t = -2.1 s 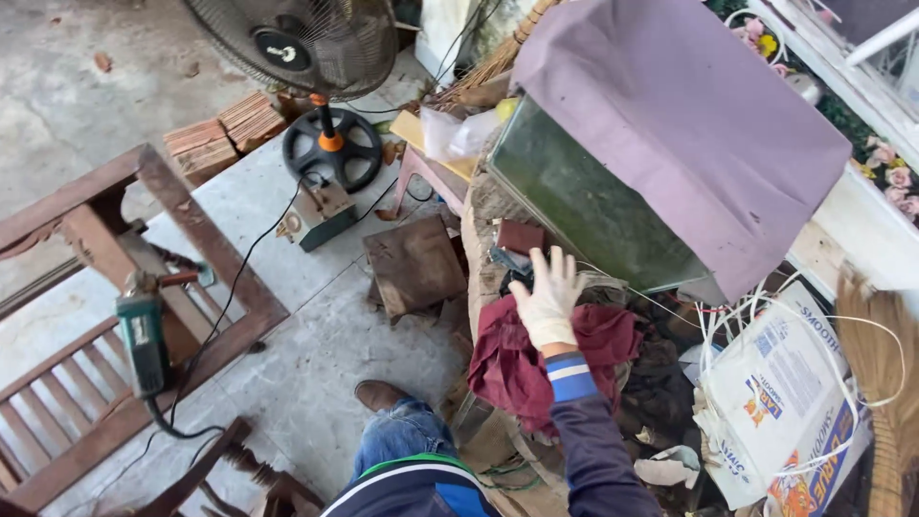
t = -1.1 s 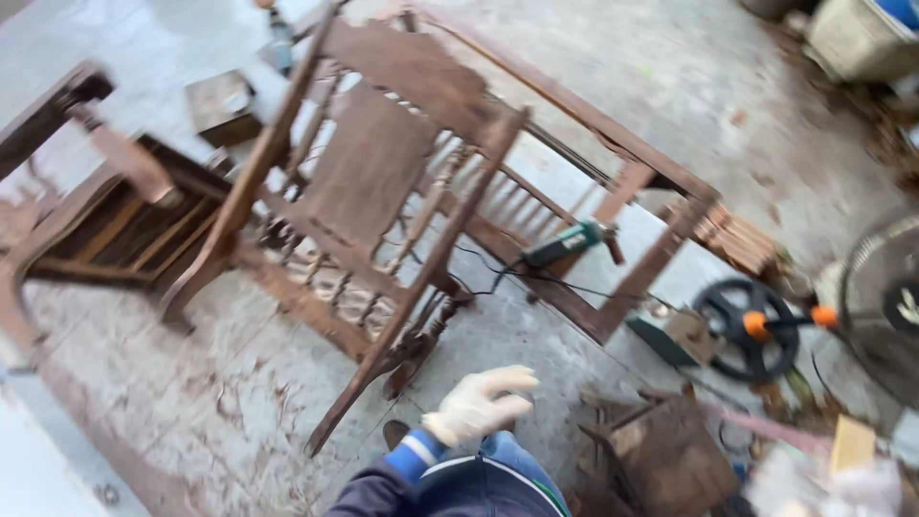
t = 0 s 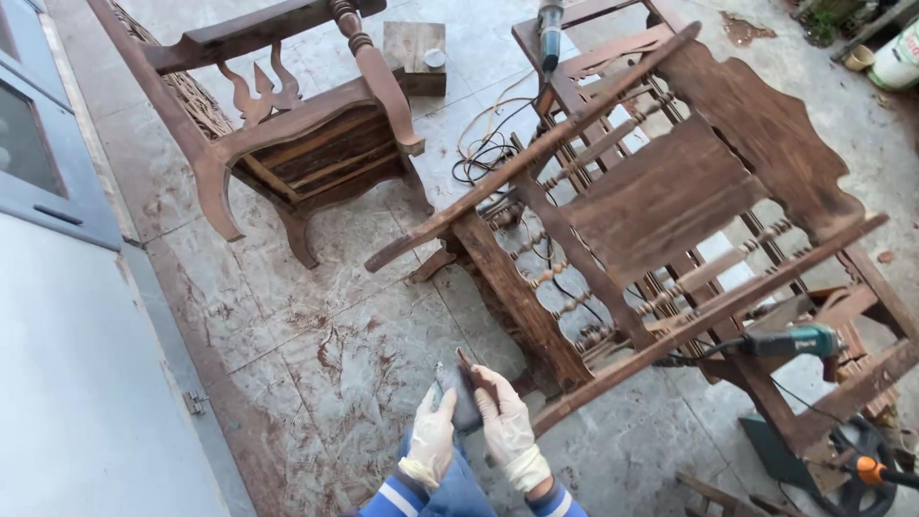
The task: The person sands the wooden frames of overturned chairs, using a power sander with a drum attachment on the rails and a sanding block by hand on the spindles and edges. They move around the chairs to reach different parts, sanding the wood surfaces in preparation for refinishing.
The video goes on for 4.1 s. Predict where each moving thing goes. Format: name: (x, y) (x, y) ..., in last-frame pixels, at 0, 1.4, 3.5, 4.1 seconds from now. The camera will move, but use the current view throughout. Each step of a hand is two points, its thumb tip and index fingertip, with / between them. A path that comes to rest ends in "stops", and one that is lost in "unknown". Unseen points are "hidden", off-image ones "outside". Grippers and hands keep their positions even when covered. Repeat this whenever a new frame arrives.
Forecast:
folded reddish-brown sandpaper: (475, 378) (573, 293) hidden outside
teal power sander with drum attachment: (790, 343) (790, 343) (849, 412) outside
gray sanding pad: (457, 398) (397, 334) hidden hidden
left hand: (449, 393)/(458, 381) (400, 334)/(401, 319) unknown
right hand: (479, 392)/(478, 369) (552, 314)/(572, 300) (845, 424)/(824, 405) outside

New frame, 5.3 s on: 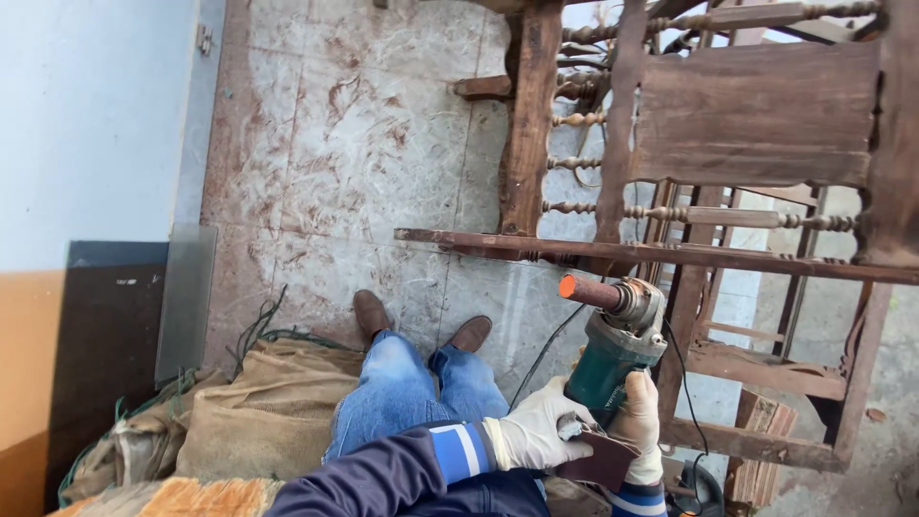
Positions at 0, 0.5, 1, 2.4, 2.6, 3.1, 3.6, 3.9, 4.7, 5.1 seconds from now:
folded reddish-brown sandpaper: (599, 460) (575, 463) (455, 395) (383, 276) (387, 275) (385, 280) (390, 278) (368, 285) (357, 293) (378, 287)
teal power sander with drum attachment: (615, 352) (609, 360) (536, 329) (477, 236) (479, 234) (477, 236) (477, 238) (460, 242) (448, 246) (464, 242)
left hand: (587, 458)/(594, 433) (569, 458)/(574, 427) (450, 390)/(470, 364) (381, 273)/(396, 268) (386, 270)/(405, 267) (383, 275)/(403, 271) (387, 274)/(406, 270) (370, 281)/(385, 277) (360, 287)/(383, 280) (379, 282)/(390, 275)
right hand: (636, 372)/(609, 345) (633, 377)/(594, 356) (509, 345)/(505, 331) (435, 261)/(445, 262) (438, 260)/(449, 261) (436, 261)/(447, 263) (439, 265)/(448, 265) (423, 268)/(431, 269) (412, 273)/(419, 273) (433, 262)/(440, 263)

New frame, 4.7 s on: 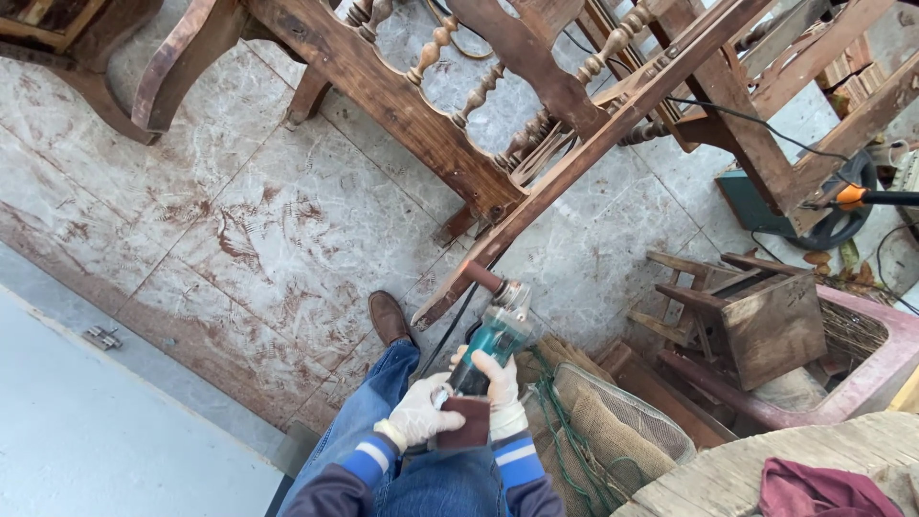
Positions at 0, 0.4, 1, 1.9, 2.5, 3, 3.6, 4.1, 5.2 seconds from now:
folded reddish-brown sandpaper: (464, 424) (470, 395) (464, 403) (466, 401) (493, 365) (481, 379) (448, 431) (423, 462) (407, 439)
teal power sander with drum attachment: (494, 340) (501, 315) (494, 324) (497, 323) (532, 291) (518, 307) (482, 351) (454, 380) (453, 370)
left hand: (461, 419)/(466, 383) (467, 394)/(464, 371) (461, 400)/(466, 372) (462, 398)/(467, 373) (490, 368)/(497, 343) (476, 379)/(483, 353) (445, 432)/(452, 400) (421, 461)/(429, 433) (400, 438)/(413, 407)
right hand: (479, 353)/(479, 338) (483, 329)/(485, 314) (480, 336)/(480, 321) (481, 332)/(485, 319) (508, 307)/(505, 297) (499, 320)/(491, 311) (465, 367)/(467, 351) (436, 396)/(438, 380) (429, 380)/(439, 365)

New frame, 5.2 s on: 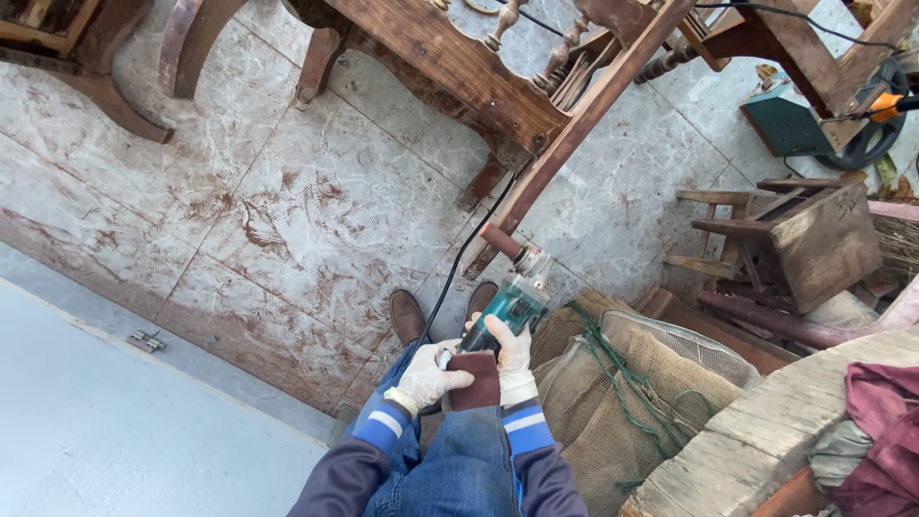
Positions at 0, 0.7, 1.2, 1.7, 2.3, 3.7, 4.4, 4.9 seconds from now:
teal power sander with drum attachment: (511, 306) (499, 316) (498, 314) (492, 320) (501, 302) (495, 323) (500, 312) (490, 318)
left hand: (467, 379)/(474, 349) (464, 388)/(470, 358) (462, 386)/(467, 355) (456, 396)/(462, 365) (464, 376)/(472, 352) (466, 391)/(470, 362) (460, 384)/(468, 356) (455, 389)/(460, 367)
right hand: (489, 318)/(495, 305) (479, 330)/(483, 315) (478, 328)/(481, 316) (471, 339)/(477, 322) (481, 318)/(488, 302) (476, 338)/(481, 323) (475, 331)/(486, 314) (465, 335)/(481, 320)

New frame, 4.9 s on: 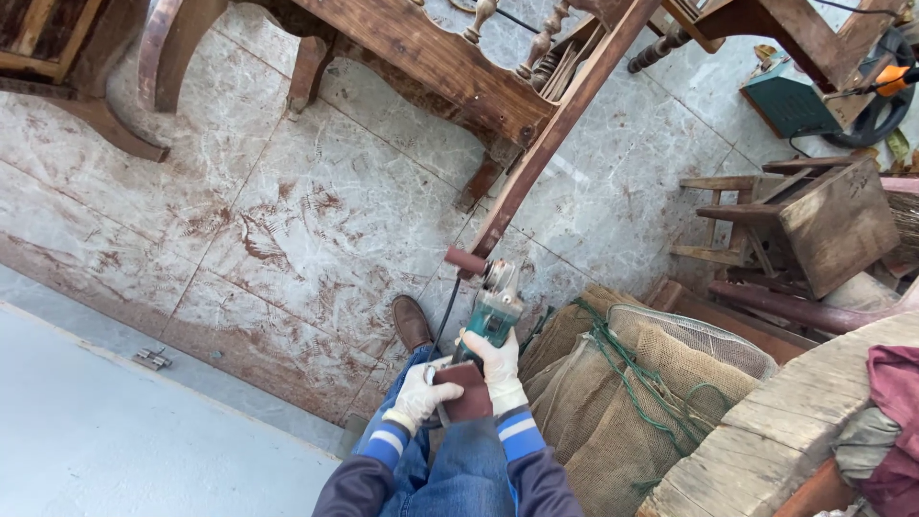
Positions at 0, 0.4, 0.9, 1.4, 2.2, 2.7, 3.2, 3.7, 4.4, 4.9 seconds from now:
folded reddish-brown sandpaper: (464, 392) (462, 412) (484, 368) (488, 352) (495, 360) (493, 361) (493, 360) (493, 360) (482, 358) (470, 401)
teal power sander with drum attachment: (490, 319) (483, 339) (518, 298) (519, 279) (520, 275) (513, 280) (518, 281) (522, 282) (516, 283) (493, 325)
left hand: (458, 393)/(462, 370) (458, 407)/(463, 387) (478, 367)/(482, 341) (481, 356)/(485, 334) (494, 357)/(498, 331) (491, 357)/(494, 332) (489, 357)/(494, 327) (488, 360)/(493, 331) (476, 363)/(479, 329) (467, 399)/(471, 367)
right hand: (464, 337)/(481, 321) (464, 354)/(475, 337) (496, 312)/(502, 296) (496, 300)/(505, 284) (499, 289)/(505, 276) (494, 292)/(503, 277) (498, 293)/(499, 283) (500, 296)/(506, 283) (492, 298)/(495, 288) (471, 336)/(483, 321)

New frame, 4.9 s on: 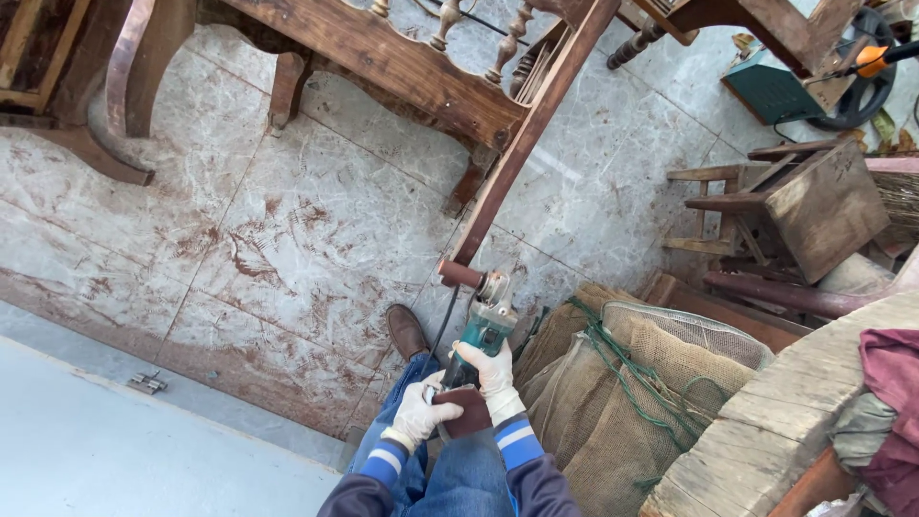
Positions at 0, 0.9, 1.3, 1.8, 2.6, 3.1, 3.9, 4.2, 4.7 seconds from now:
folded reddish-brown sandpaper: (462, 411) (462, 374) (468, 388) (460, 401) (450, 410) (447, 415) (451, 398) (460, 370) (454, 418)
teal power sander with drum attachment: (482, 332) (490, 293) (486, 310) (478, 328) (469, 338) (467, 343) (477, 326) (494, 298) (473, 347)
left hand: (459, 409)/(462, 375) (460, 377)/(465, 345) (463, 386)/(467, 356) (455, 400)/(459, 368) (445, 408)/(448, 375) (442, 413)/(448, 383) (444, 398)/(452, 368) (454, 372)/(459, 340) (450, 414)/(453, 382)
right hand: (460, 344)/(472, 328) (463, 313)/(475, 298) (464, 322)/(477, 305) (457, 340)/(470, 324) (447, 351)/(454, 337) (445, 353)/(462, 337) (450, 337)/(465, 322) (465, 313)/(480, 296) (453, 358)/(462, 343)

